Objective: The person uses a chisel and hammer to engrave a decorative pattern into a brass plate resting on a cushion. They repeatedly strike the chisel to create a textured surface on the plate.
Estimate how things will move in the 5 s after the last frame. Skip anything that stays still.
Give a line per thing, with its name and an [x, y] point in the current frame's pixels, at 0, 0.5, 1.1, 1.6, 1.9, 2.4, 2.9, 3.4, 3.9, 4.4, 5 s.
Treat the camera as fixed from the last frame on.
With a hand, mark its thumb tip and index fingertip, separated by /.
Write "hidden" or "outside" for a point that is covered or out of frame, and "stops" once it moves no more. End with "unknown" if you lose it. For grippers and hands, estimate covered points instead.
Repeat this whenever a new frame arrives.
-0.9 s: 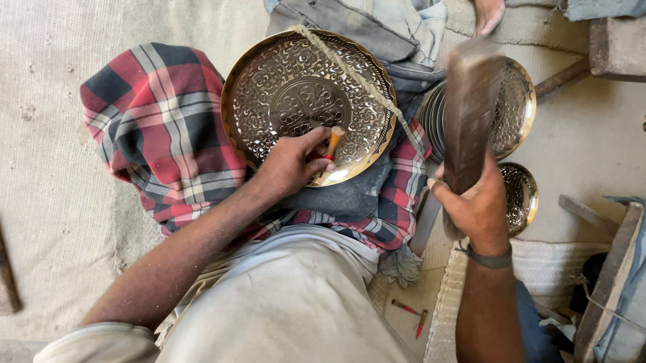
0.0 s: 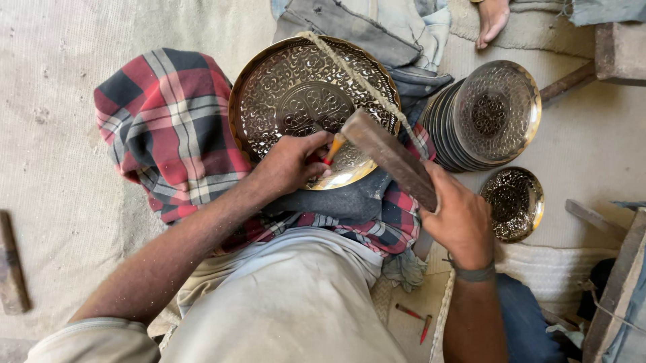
orange and red chisel: [333, 150] [333, 152] [331, 154] [327, 154] [327, 156] [325, 156] [322, 159] [319, 164] [317, 164] [304, 221] [351, 181]
wooden hammer stick: [393, 161] [388, 165] [417, 165] [397, 174] [416, 171] [384, 180] [377, 188] [369, 195] [387, 193] [421, 96] [421, 219]
large engraved brass plate: [314, 112] [314, 112] [314, 112] [314, 112] [314, 112] [314, 112] [314, 112] [314, 112] [314, 112] [316, 120] [300, 117]
left hand: [330, 174]/[333, 144] [329, 174]/[334, 146] [321, 175]/[331, 151] [320, 176]/[329, 147] [318, 177]/[326, 151] [316, 179]/[328, 149] [312, 179]/[326, 151] [307, 180]/[326, 154] [302, 177]/[324, 156] [307, 236]/[313, 212] [337, 197]/[365, 172]
right hand: [422, 202]/[433, 162] [414, 203]/[427, 170] [403, 213]/[419, 179] [397, 218]/[411, 186] [394, 216]/[410, 188] [387, 222]/[401, 192] [387, 227]/[403, 196] [382, 231]/[399, 207] [374, 236]/[393, 211] [388, 152]/[416, 122] [407, 255]/[426, 228]

